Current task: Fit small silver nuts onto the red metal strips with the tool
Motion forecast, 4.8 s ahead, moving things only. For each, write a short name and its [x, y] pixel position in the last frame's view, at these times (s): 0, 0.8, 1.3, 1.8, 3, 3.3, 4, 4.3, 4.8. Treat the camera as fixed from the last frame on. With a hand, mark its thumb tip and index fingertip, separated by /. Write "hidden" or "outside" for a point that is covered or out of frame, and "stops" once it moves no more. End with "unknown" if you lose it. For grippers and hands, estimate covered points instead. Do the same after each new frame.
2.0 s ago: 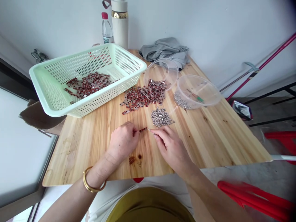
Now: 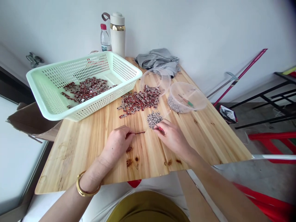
red-handled tool: [160, 129] [139, 138] [146, 136] [139, 139] [171, 133] [169, 135] [158, 147] [156, 148] [171, 128]
long red metal strip: [139, 133] [131, 134] [137, 132] [137, 131] hidden hidden hidden hidden hidden
short red metal strip: hidden hidden hidden hidden [126, 117] [138, 123] [148, 147] [144, 145] [141, 141]
left hand: [132, 134]/[134, 137] [129, 134]/[131, 137] [128, 134]/[130, 136] [128, 135]/[130, 137] [124, 117]/[125, 118] [138, 122]/[136, 127] [144, 145]/[147, 148] [142, 146]/[143, 151] [136, 141]/[138, 143]
right hand: [157, 129]/[156, 131] [138, 136]/[135, 139] [145, 139]/[139, 131] [142, 141]/[134, 136] [166, 131]/[162, 130] [164, 132]/[160, 133] [153, 146]/[157, 152] [150, 148]/[156, 154] [167, 126]/[166, 129]

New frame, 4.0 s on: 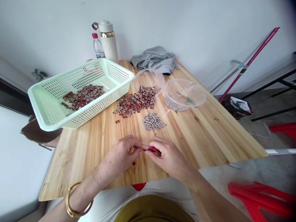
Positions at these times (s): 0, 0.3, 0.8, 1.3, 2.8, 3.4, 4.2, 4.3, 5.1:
red-handled tool: [153, 149] [152, 151] [167, 128] [163, 129] [141, 146] [140, 144] [166, 128] [166, 127] [162, 128]
short red metal strip: [143, 150] [139, 149] [136, 144] [135, 143] [134, 141] [133, 140] hidden hidden hidden
short red metal strip: [117, 121] [117, 121] [117, 121] [117, 121] [117, 121] [117, 121] [119, 124] [119, 124] [133, 136]
left hand: [139, 148]/[142, 151] [137, 150]/[138, 154] [131, 145]/[134, 147] [131, 143]/[133, 145] [129, 141]/[131, 144] [126, 137]/[128, 141] [118, 125]/[120, 125] [119, 126]/[121, 126] [130, 136]/[134, 136]
right hand: [148, 149]/[152, 155] [146, 151]/[151, 158] [163, 127]/[162, 130] [158, 130]/[159, 133] [144, 148]/[138, 145] [145, 147]/[139, 142] [162, 128]/[160, 128] [161, 127]/[160, 127] [158, 128]/[158, 129]

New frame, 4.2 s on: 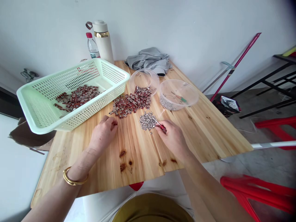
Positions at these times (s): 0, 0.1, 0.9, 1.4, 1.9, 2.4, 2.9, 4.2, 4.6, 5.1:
red-handled tool: [162, 127] [162, 126] [158, 127] [156, 127] [139, 135] [138, 139] [137, 140] [159, 135] [161, 135] [154, 128]
short red metal strip: [115, 125] [115, 124] [130, 136] [128, 136] [130, 134] [129, 136] [131, 136] hidden hidden hidden
short red metal strip: hidden hidden hidden hidden hidden hidden hidden [119, 116] [127, 129] [133, 131]
left hand: [114, 126]/[116, 126] [115, 126]/[117, 126] [127, 136]/[131, 136] [125, 137]/[130, 138] [128, 135]/[132, 136] [126, 135]/[128, 137] [125, 136]/[128, 138] [120, 117]/[120, 117] [124, 130]/[127, 128] [128, 130]/[130, 130]
right hand: [158, 127]/[156, 127] [157, 126]/[156, 126] [154, 127]/[154, 128] [152, 127]/[152, 129] [135, 134]/[135, 136] [134, 137]/[133, 139] [139, 143]/[133, 138] [156, 134]/[150, 129] [157, 133]/[152, 130] [150, 129]/[152, 132]

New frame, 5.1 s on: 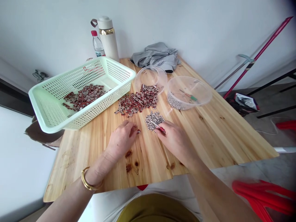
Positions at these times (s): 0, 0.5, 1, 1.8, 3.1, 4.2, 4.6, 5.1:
red-handled tool: [160, 129] [158, 129] [148, 134] [147, 139] [173, 137] [158, 129] [153, 128] [140, 133]
short red metal strip: hidden hidden hidden hidden [125, 117] [136, 132] stops
left hand: [134, 131]/[135, 130] [137, 133]/[140, 134] [137, 134]/[141, 133] [134, 135]/[139, 135] [123, 118]/[124, 118] [135, 134]/[135, 135] [131, 133]/[133, 134] [130, 134]/[133, 135]
right hand: [157, 130]/[159, 133] [156, 130]/[157, 133] [146, 133]/[145, 137] [150, 140]/[142, 137] [168, 134]/[163, 131] [155, 128]/[153, 129] [149, 127]/[149, 130] [139, 133]/[137, 135]

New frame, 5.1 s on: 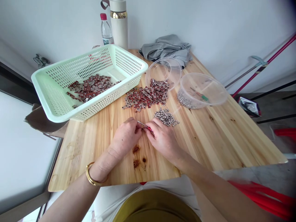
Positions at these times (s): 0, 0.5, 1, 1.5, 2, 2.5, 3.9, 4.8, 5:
red-handled tool: [149, 129] [153, 133] [149, 134] [148, 133] [173, 136] [178, 131] [161, 122] [154, 138] [162, 132]
long red metal strip: hidden hidden hidden hidden hidden [136, 114] [143, 131] stops
left hand: [137, 130]/[140, 131] [138, 130]/[139, 132] [138, 131]/[139, 133] [135, 126]/[136, 128] [129, 107]/[129, 105] [137, 117]/[136, 117] [138, 130]/[140, 132] stops
right hand: [147, 128]/[145, 131] [150, 135]/[146, 129] [152, 137]/[147, 136] [154, 138]/[147, 134] [170, 135]/[164, 132] [173, 129]/[169, 125] [159, 123]/[159, 126] [153, 136]/[147, 133] [158, 130]/[155, 128]

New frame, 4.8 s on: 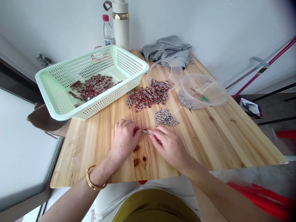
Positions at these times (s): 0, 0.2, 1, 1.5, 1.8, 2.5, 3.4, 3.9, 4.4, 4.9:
red-handled tool: [155, 137] [163, 131] [153, 133] [152, 133] [152, 133] [163, 123] [144, 128] [149, 130] [146, 134] [145, 133]
right hand: [153, 135]/[148, 132] [159, 130]/[156, 127] [156, 135]/[150, 134] [156, 137]/[150, 133] [156, 139]/[150, 134] [160, 123]/[159, 125] [143, 128]/[143, 130] [149, 133]/[144, 127] [149, 136]/[142, 131] [151, 135]/[144, 129]

